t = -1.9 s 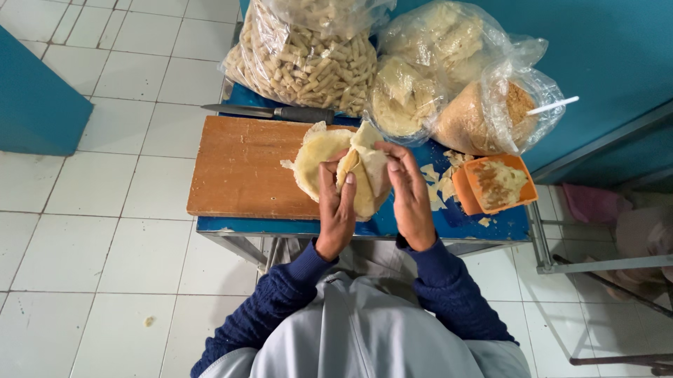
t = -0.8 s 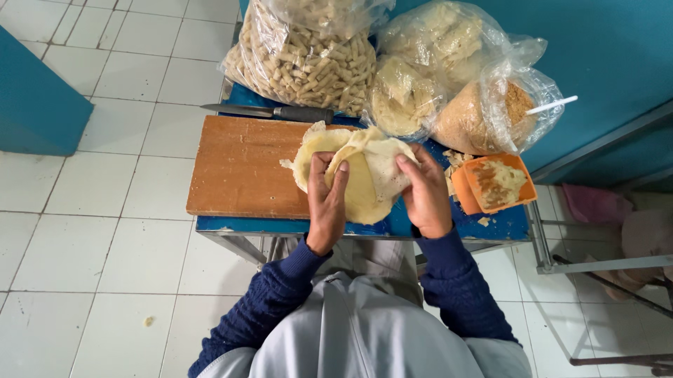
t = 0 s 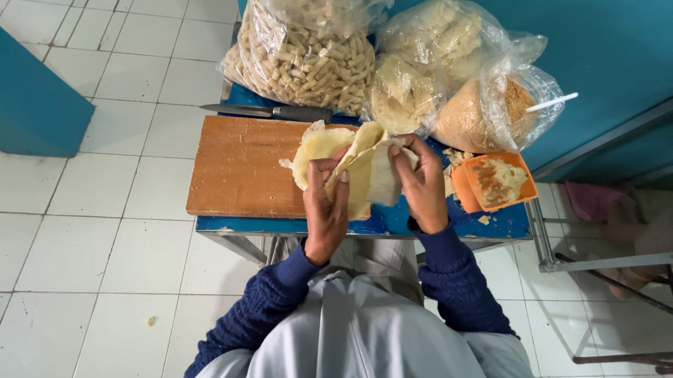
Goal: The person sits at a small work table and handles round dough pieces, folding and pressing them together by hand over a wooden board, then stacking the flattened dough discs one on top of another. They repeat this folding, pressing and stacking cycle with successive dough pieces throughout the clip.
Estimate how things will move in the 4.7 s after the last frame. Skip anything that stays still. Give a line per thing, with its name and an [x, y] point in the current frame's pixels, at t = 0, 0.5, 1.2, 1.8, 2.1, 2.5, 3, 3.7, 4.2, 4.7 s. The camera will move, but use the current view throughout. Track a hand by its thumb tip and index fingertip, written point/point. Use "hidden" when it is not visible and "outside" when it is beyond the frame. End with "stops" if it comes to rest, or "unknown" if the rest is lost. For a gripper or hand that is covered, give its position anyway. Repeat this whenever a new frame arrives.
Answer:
stack of round dough wrappers: [354, 170] [363, 172] [357, 176] [346, 171] [322, 173] [312, 171] [233, 173] [285, 148] [346, 147] [351, 152]
thin round dough wrapper: [386, 171] [390, 152] [394, 162] [383, 180] [381, 178] [377, 186] [348, 125] [317, 159] stops
left hand: [344, 170]/[341, 162] [354, 183]/[344, 170] [340, 163]/[343, 159] [333, 164]/[329, 160] [291, 153]/[295, 150] [270, 150]/[280, 150] [189, 180]/[204, 156] [246, 159]/[271, 136] [306, 149]/[331, 132] [342, 177]/[345, 140]
right hand: [392, 150]/[389, 148] [376, 144]/[387, 138] [410, 147]/[408, 140] [375, 165]/[375, 154] [395, 163]/[382, 160] [408, 183]/[395, 180] [363, 163]/[360, 155] [346, 186]/[340, 159] [344, 195]/[348, 177] [358, 188]/[360, 186]

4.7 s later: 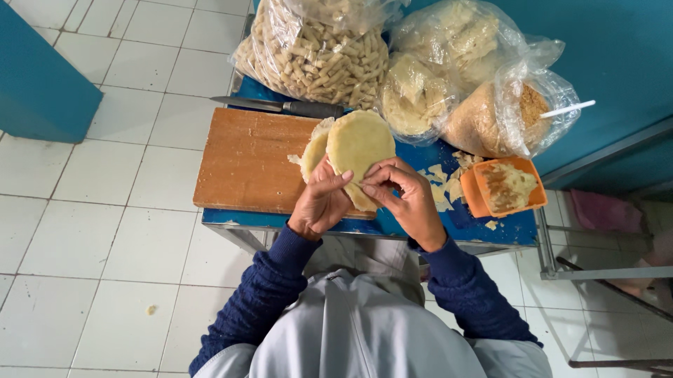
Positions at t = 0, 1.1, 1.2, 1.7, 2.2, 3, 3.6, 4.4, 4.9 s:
stack of round dough wrappers: [360, 150] [352, 163] [342, 159] [241, 146] [259, 132] [356, 136] [357, 145] [367, 151] [369, 151]
thin round dough wrapper: hidden [407, 143] [408, 156] [389, 111] [344, 164] [319, 162] stops
left hand: [350, 175]/[354, 138] [342, 176]/[342, 142] [327, 174]/[328, 139] [212, 169]/[216, 141] [219, 154]/[241, 124] [333, 160]/[372, 152] [332, 159]/[355, 142] [363, 187]/[362, 149] [371, 198]/[342, 132]
right hand: [364, 187]/[367, 185] [439, 152]/[426, 139] [443, 148]/[431, 138] [394, 144]/[385, 138] [347, 196]/[338, 178] [353, 164]/[360, 158] [372, 172]/[370, 164] [379, 178]/[385, 174] [374, 186]/[379, 182]

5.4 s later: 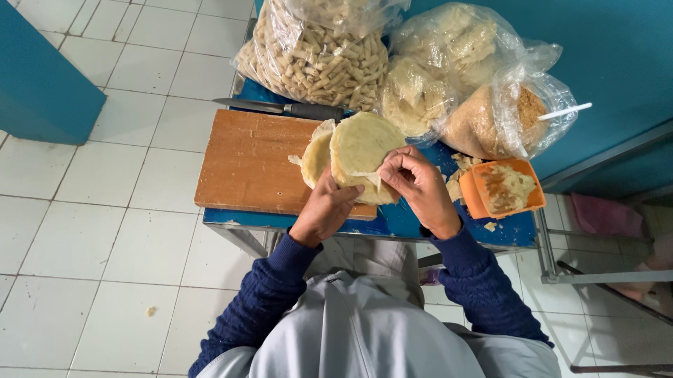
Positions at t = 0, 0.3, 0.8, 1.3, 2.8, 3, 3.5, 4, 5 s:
stack of round dough wrappers: [366, 152] [367, 153] [368, 151] [380, 151] [259, 155] [240, 153] [276, 147] [334, 133] [328, 157]
thin round dough wrapper: [371, 168] [371, 166] [377, 156] [387, 148] [428, 141] [354, 125] [351, 164] hidden hidden
left hand: [361, 187]/[361, 151] [360, 177]/[360, 149] [363, 175]/[366, 152] [377, 170]/[367, 140] [221, 150]/[230, 130] [200, 160]/[208, 137] [233, 166]/[246, 136] [326, 175]/[318, 153] [303, 153]/[308, 147]
right hand: [382, 173]/[383, 177] [382, 172]/[382, 175] [381, 163]/[387, 162] [389, 155]/[378, 148] [448, 135]/[441, 127] [362, 158]/[356, 143] [353, 188]/[344, 164] [326, 160]/[334, 154] [385, 143]/[376, 134]

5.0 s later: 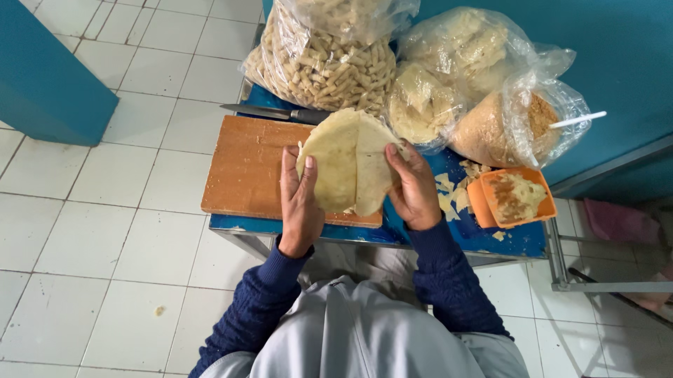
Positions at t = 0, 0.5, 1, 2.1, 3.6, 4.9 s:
stack of round dough wrappers: [334, 163] [300, 182] [239, 163] [357, 157] [370, 155] [378, 159]
thin round dough wrapper: [376, 166] [387, 186] [350, 169] [324, 160] stops
left hand: [310, 159]/[314, 152] [257, 167]/[266, 151] [202, 174]/[217, 149] [355, 172]/[359, 150] [364, 167]/[374, 158] [385, 200]/[373, 144]
right hand: [392, 149]/[383, 140] [428, 171]/[412, 166] [349, 194]/[334, 177] [370, 186]/[375, 179] [379, 183]/[379, 181] [379, 190]/[381, 189]

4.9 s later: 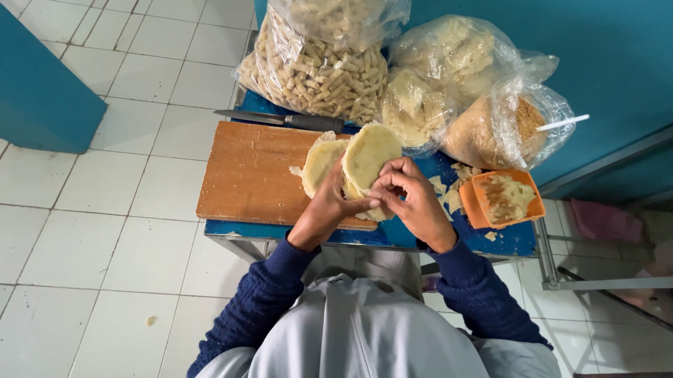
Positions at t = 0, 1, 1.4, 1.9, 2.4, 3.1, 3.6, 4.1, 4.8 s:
stack of round dough wrappers: [371, 163] [354, 176] [337, 176] [252, 179] [253, 165] [333, 159] [347, 175] [346, 176] [300, 185]
thin round dough wrapper: hidden [385, 167] [380, 172] [421, 170] [346, 174] [362, 151] [362, 151] hidden hidden
thin round dough wrapper: hidden hidden hidden hidden hidden hidden [368, 169] [378, 174] [372, 185]
left hand: [380, 203]/[366, 149] [338, 163]/[339, 162] [308, 158]/[328, 145] [205, 174]/[221, 155] [208, 180]/[226, 156] [318, 166]/[320, 155] [342, 173]/[339, 159] [329, 171]/[327, 166] [263, 180]/[270, 168]
right hand: [373, 193]/[376, 192] [389, 157]/[382, 147] [402, 169]/[382, 164] [439, 164]/[429, 153] [352, 208]/[336, 180] [344, 188]/[348, 181] [384, 157]/[381, 146] [391, 151]/[377, 146] [414, 180]/[398, 175]

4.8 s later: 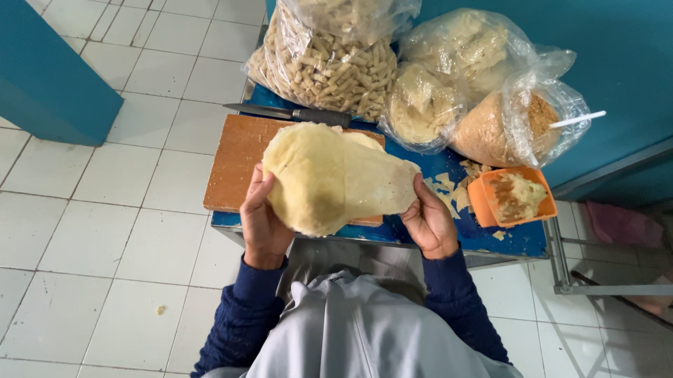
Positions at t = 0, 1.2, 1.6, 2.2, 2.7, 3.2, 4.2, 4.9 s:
stack of round dough wrappers: [307, 180] [347, 162] [374, 166] [378, 170] [380, 175] [375, 176] [370, 182] [346, 171]
thin round dough wrapper: [380, 182] [337, 161] stops
thin round dough wrapper: hidden hidden hidden hidden hidden [400, 176] [405, 160] [390, 182]
left hand: [270, 174]/[277, 162] [334, 169]/[333, 155] [367, 179]/[366, 178] [385, 185]/[375, 172] [382, 189]/[375, 181] [366, 182]/[365, 171] [351, 188]/[355, 178] [316, 171]/[322, 158]
right hand: [423, 178]/[407, 172] [357, 192]/[366, 171] [375, 180]/[387, 171] [395, 181]/[390, 177] [392, 186]/[390, 189] [420, 163]/[411, 159] [395, 154]/[401, 146] [405, 178]/[395, 169]

